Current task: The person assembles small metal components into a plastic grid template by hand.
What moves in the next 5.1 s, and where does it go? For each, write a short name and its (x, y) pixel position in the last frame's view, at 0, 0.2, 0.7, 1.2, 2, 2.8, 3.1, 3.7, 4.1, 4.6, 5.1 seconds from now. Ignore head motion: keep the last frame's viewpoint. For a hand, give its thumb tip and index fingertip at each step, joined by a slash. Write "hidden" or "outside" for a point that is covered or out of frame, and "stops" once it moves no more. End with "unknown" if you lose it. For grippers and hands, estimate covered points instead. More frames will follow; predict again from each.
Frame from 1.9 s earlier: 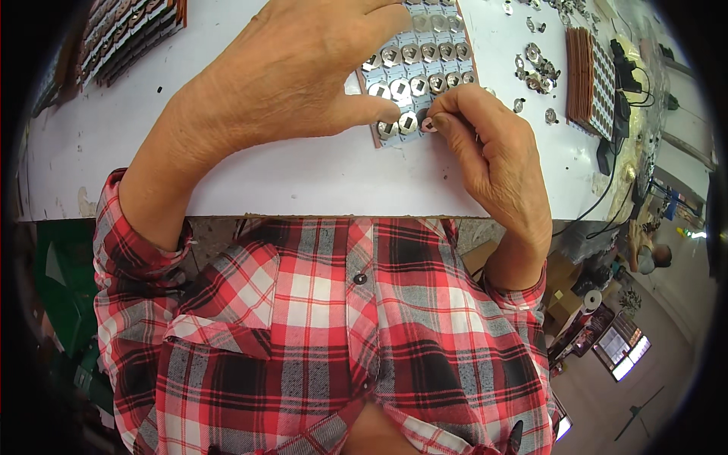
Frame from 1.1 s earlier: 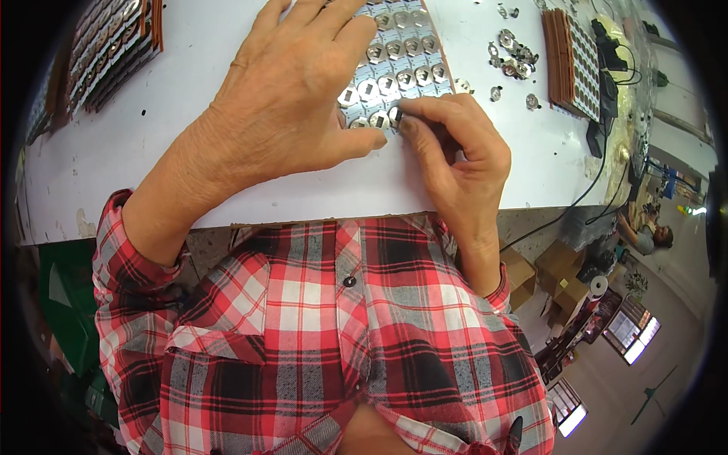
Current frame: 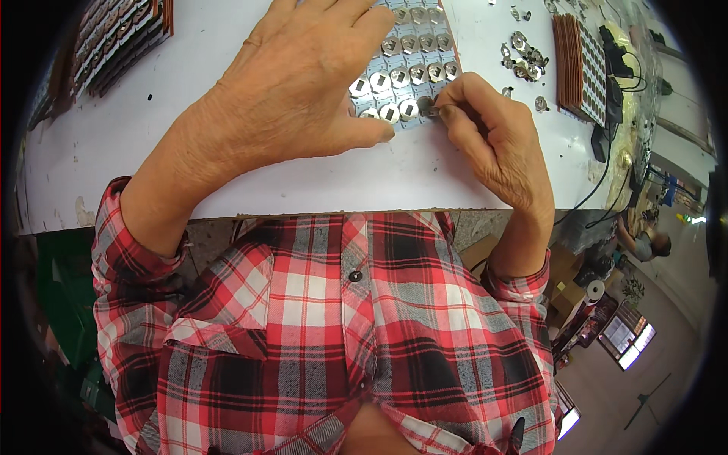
small round metal component: hidden hidden hidden hidden hidden hidden (456, 115) (442, 116) (441, 115) (443, 107) (428, 120)
left hand: (384, 121)/(384, 7) (381, 120)/(383, 7) (398, 111)/(385, 18) (398, 90)/(384, 12) (400, 120)/(395, 17) (401, 100)/(392, 15) (401, 97)/(390, 12) (394, 108)/(388, 17) (391, 116)/(387, 18) (400, 105)/(388, 14) (403, 86)/(388, 6)
right hand: (455, 107)/(451, 105) (450, 105)/(448, 101) (439, 117)/(439, 104) (432, 116)/(429, 97) (428, 112)/(429, 93) (487, 110)/(469, 101) (466, 116)/(460, 69) (458, 113)/(443, 70) (454, 113)/(448, 71) (449, 107)/(458, 84) (440, 122)/(445, 108)

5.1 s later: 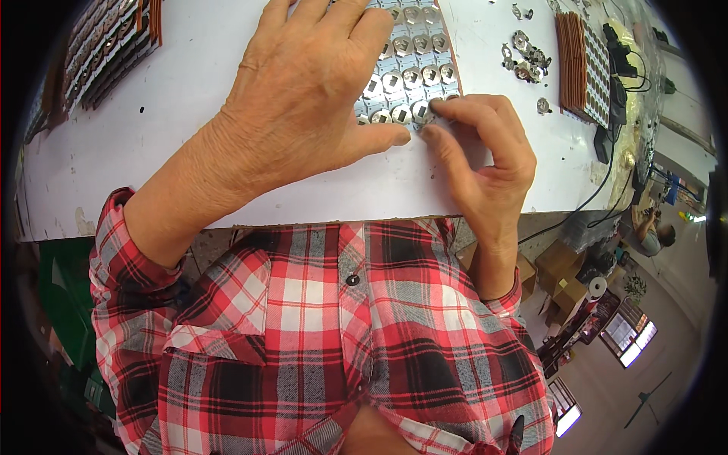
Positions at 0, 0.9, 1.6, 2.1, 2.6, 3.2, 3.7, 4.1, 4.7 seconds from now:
small round metal component: (428, 125) (440, 120) (438, 110) (431, 109) stops
small round metal component: (512, 102) (512, 102) (512, 102) (512, 102) (512, 102) (486, 87) (493, 85) (501, 79) (455, 110)
left hand: (401, 89)/(384, 8) (399, 93)/(378, 13) (398, 119)/(426, 24) (354, 112)/(412, 36) (355, 112)/(413, 35) (384, 102)/(436, 33) (408, 106)/(422, 42) (409, 99)/(426, 40) (407, 88)/(426, 32)
right hand: (440, 126)/(445, 113) (448, 115)/(448, 99) (441, 113)/(446, 103) (508, 102)/(513, 88) (522, 130)/(529, 112) (490, 98)/(493, 84) (502, 99)/(501, 85) (504, 87)/(498, 71) (473, 102)/(462, 94)

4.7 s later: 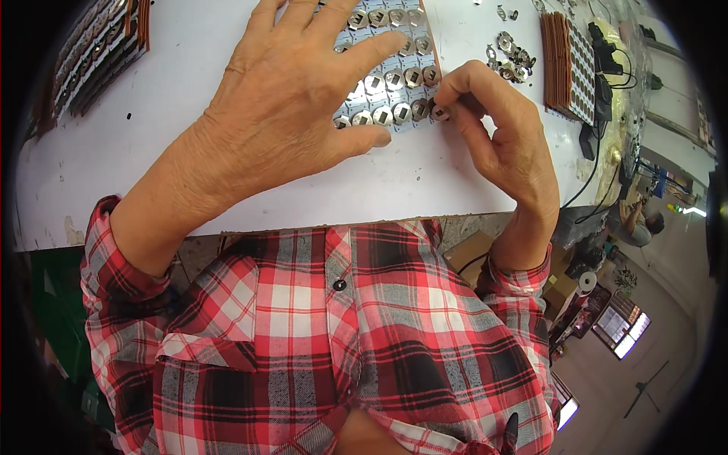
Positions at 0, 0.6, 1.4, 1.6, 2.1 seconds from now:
left hand: (392, 90)/(411, 35) (392, 82)/(409, 28) (378, 126)/(406, 36) (349, 116)/(405, 39) (353, 122)/(404, 44)
right hand: (458, 103)/(447, 95) (444, 107)/(452, 95) (443, 108)/(444, 101) (439, 108)/(440, 98) (439, 115)/(443, 102)

